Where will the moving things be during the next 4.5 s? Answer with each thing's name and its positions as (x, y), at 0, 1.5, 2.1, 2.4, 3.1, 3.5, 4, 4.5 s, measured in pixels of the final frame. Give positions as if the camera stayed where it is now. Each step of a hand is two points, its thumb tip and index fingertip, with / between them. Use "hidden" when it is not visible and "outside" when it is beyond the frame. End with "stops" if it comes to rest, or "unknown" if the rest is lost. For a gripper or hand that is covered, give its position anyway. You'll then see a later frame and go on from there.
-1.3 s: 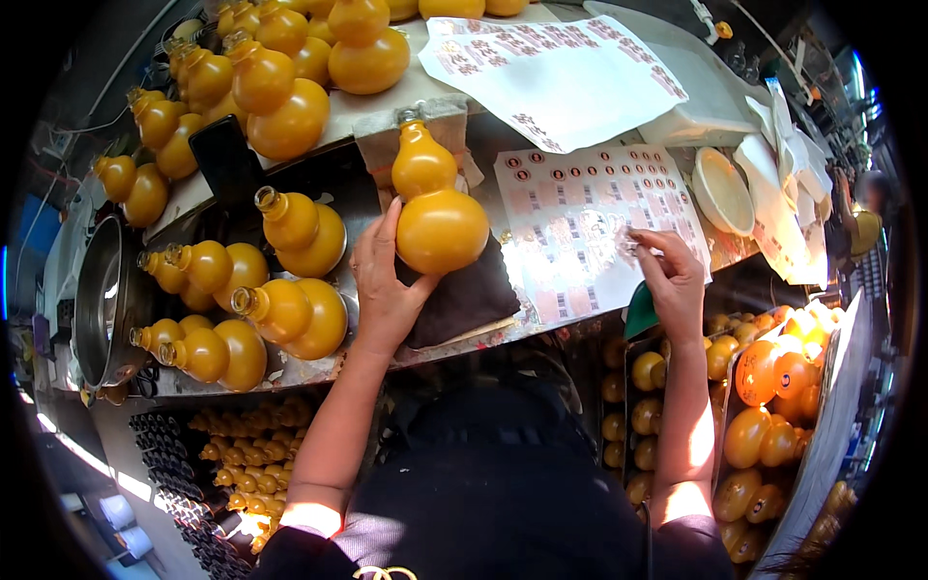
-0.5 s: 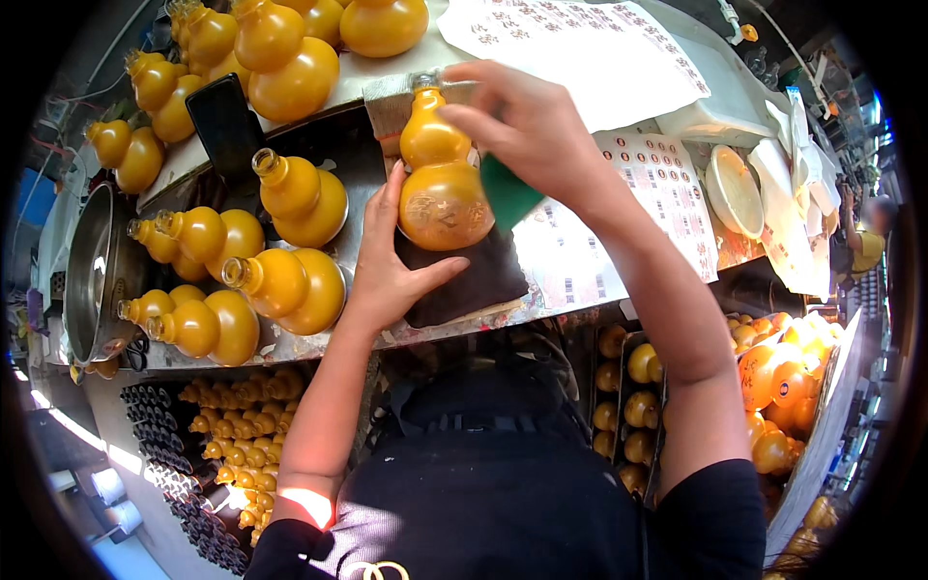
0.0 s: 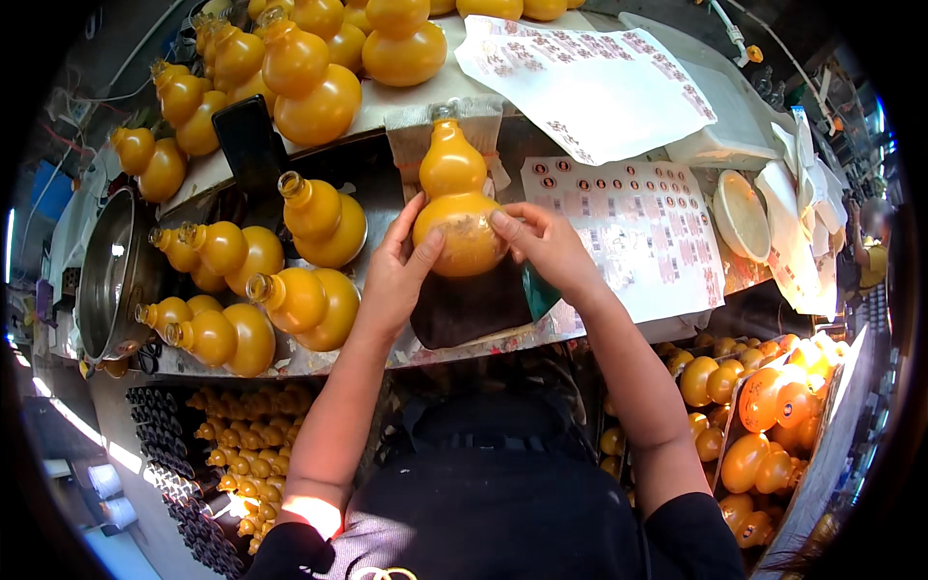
green plastic scraper: (539, 293) (532, 297) (532, 299) (531, 294) (533, 294) (539, 275) (484, 277) (541, 278)
left hand: (445, 230)/(427, 197) (446, 248)/(421, 195) (446, 249)/(423, 195) (442, 240)/(423, 196) (440, 246)/(426, 202) (424, 233)/(420, 199) (452, 238)/(430, 198) (450, 246)/(428, 194)
right hand: (491, 221)/(492, 217) (484, 242)/(491, 215) (485, 244)/(491, 218) (484, 234)/(489, 226) (490, 232)/(493, 228) (523, 205)/(508, 224) (479, 281)/(498, 266) (566, 235)/(538, 240)

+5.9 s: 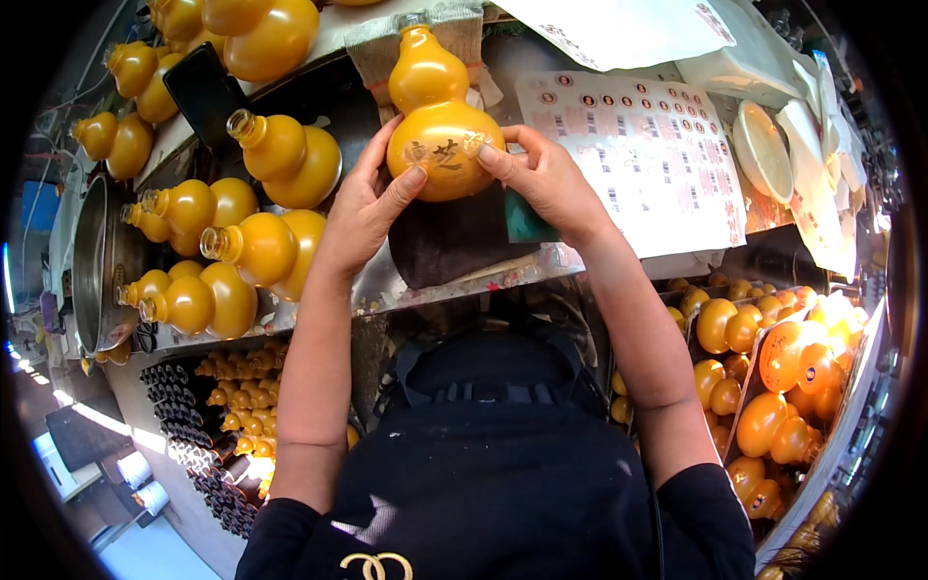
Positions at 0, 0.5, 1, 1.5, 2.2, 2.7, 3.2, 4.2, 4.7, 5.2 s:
green plastic scraper: (528, 216) (522, 219) (520, 218) (521, 221) (484, 203) (525, 196) (519, 204) (524, 197) (526, 193) (528, 205)
left hand: (426, 167)/(404, 121) (417, 165)/(400, 118) (418, 163)/(401, 117) (422, 171)/(404, 121) (442, 172)/(406, 118) (424, 163)/(402, 117) (420, 158)/(406, 118) (419, 142)/(413, 118) (399, 137)/(409, 118) (408, 145)/(412, 120)
right hand: (474, 159)/(486, 148) (475, 153)/(488, 151) (475, 153)/(489, 151) (476, 157)/(490, 156) (478, 205)/(492, 179) (516, 192)/(535, 176) (530, 186)/(529, 179) (475, 124)/(481, 135) (480, 115)/(479, 136) (483, 137)/(479, 136)

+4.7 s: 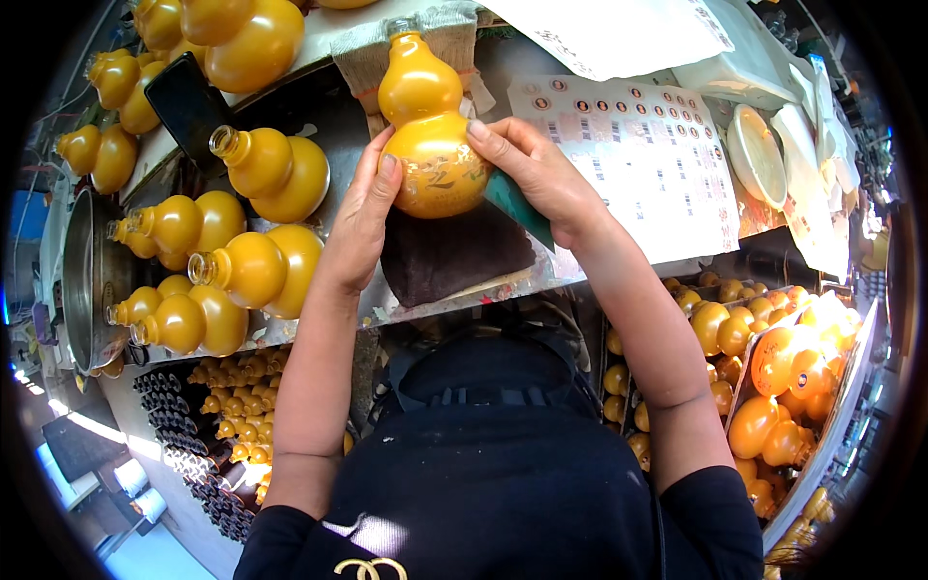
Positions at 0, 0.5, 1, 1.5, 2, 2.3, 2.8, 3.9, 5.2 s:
green plastic scraper: (519, 207) (522, 220) (527, 214) (523, 208) (527, 195) (502, 184) (514, 186) (519, 185) (495, 205)
left hand: (388, 152)/(398, 128) (398, 162)/(401, 130) (399, 149)/(402, 128) (401, 143)/(410, 131) (367, 137)/(400, 128) (402, 131)/(389, 115) (404, 133)/(393, 119) (394, 125)/(397, 115) (397, 139)/(390, 107)
right hand: (473, 128)/(470, 147) (476, 151)/(471, 146) (476, 139)/(470, 141) (475, 134)/(467, 144) (502, 122)/(484, 139) (500, 184)/(505, 142) (508, 173)/(517, 144) (508, 174)/(523, 151) (491, 198)/(516, 173)

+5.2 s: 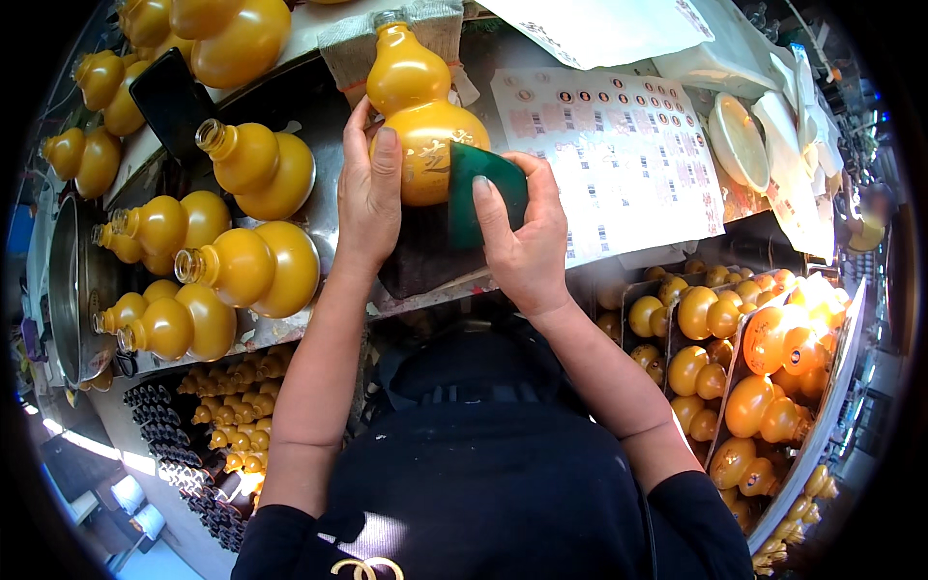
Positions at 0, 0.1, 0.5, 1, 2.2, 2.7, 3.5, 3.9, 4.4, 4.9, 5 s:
green plastic scraper: (484, 191) (489, 193) (502, 200) (510, 190) (450, 120) (438, 205) (497, 162) (519, 148) (513, 146) (401, 216) (388, 229)
left hand: (386, 126)/(376, 99) (386, 126)/(376, 99) (380, 122)/(377, 100) (382, 124)/(375, 101) (374, 124)/(375, 99) (373, 116)/(393, 90) (394, 149)/(366, 94) (370, 130)/(375, 101) (371, 127)/(385, 109) (370, 122)/(396, 104) (370, 121)/(397, 105)
right hand: (480, 184)/(503, 160) (485, 188)/(507, 166) (501, 191)/(512, 183) (503, 180)/(523, 170) (438, 126)/(433, 78) (458, 226)/(433, 225) (483, 165)/(514, 144) (505, 139)/(521, 116) (503, 135)/(524, 112) (415, 227)/(393, 212) (404, 229)/(386, 217)

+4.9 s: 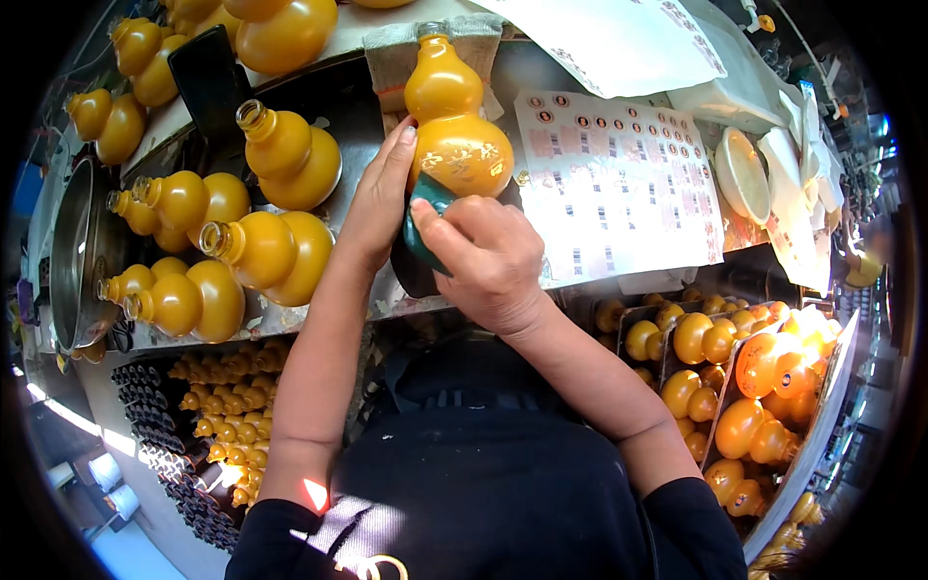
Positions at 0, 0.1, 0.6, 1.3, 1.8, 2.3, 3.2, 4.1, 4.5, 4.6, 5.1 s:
yellow gourd-shaped bottle: (454, 128) (455, 127) (458, 131) (431, 131) (429, 135) (420, 137) (427, 141) (443, 138) stops
green plastic scraper: (428, 217) (414, 229) (498, 128) (643, 275) (656, 289) (659, 248) (662, 144) (674, 170) (676, 178) (656, 169) (539, 138)
clear decal with gold Chinese characters: (461, 159) (462, 161) (467, 173) (440, 161) (440, 171) (425, 172) (433, 184) (453, 182) stops
small round logo sticker: hidden hidden hidden hidden hidden hidden hidden hidden (639, 100) (594, 88) (440, 83)
left hand: (407, 126)/(429, 113) (407, 125)/(429, 114) (404, 131)/(426, 121) (424, 128)/(410, 120) (400, 112)/(406, 122) (384, 109)/(399, 117) (387, 120)/(400, 122) (408, 100)/(409, 96) (418, 98)/(417, 93) (420, 93)/(420, 86) (437, 91)/(416, 65)
right hand: (439, 230)/(422, 212) (428, 231)/(414, 217) (487, 138)/(487, 102) (663, 225)/(655, 224) (662, 237)/(661, 223) (677, 201)/(677, 187) (630, 121)/(633, 112) (674, 107)/(667, 109) (650, 99)/(640, 101) (607, 88)/(596, 91) (458, 76)/(457, 59)

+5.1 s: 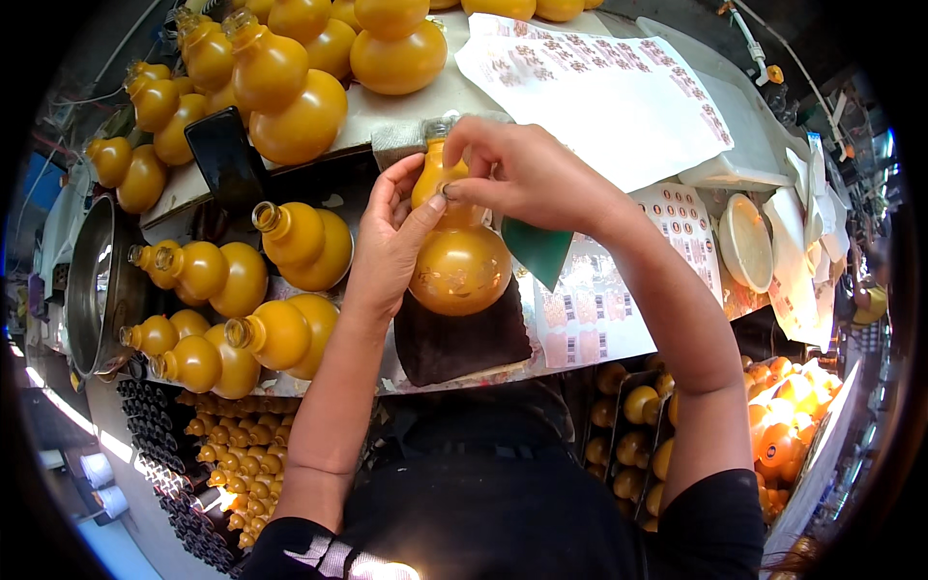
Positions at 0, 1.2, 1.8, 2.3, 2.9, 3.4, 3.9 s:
green plastic scraper: (538, 249) (525, 265) (525, 263) (527, 267) (527, 265) (527, 255) (490, 153)
right hand: (464, 185)/(464, 163) (452, 185)/(468, 198) (459, 179)/(466, 197) (457, 190)/(466, 197) (460, 186)/(466, 197) (526, 200)/(499, 189) (493, 127)/(484, 123)

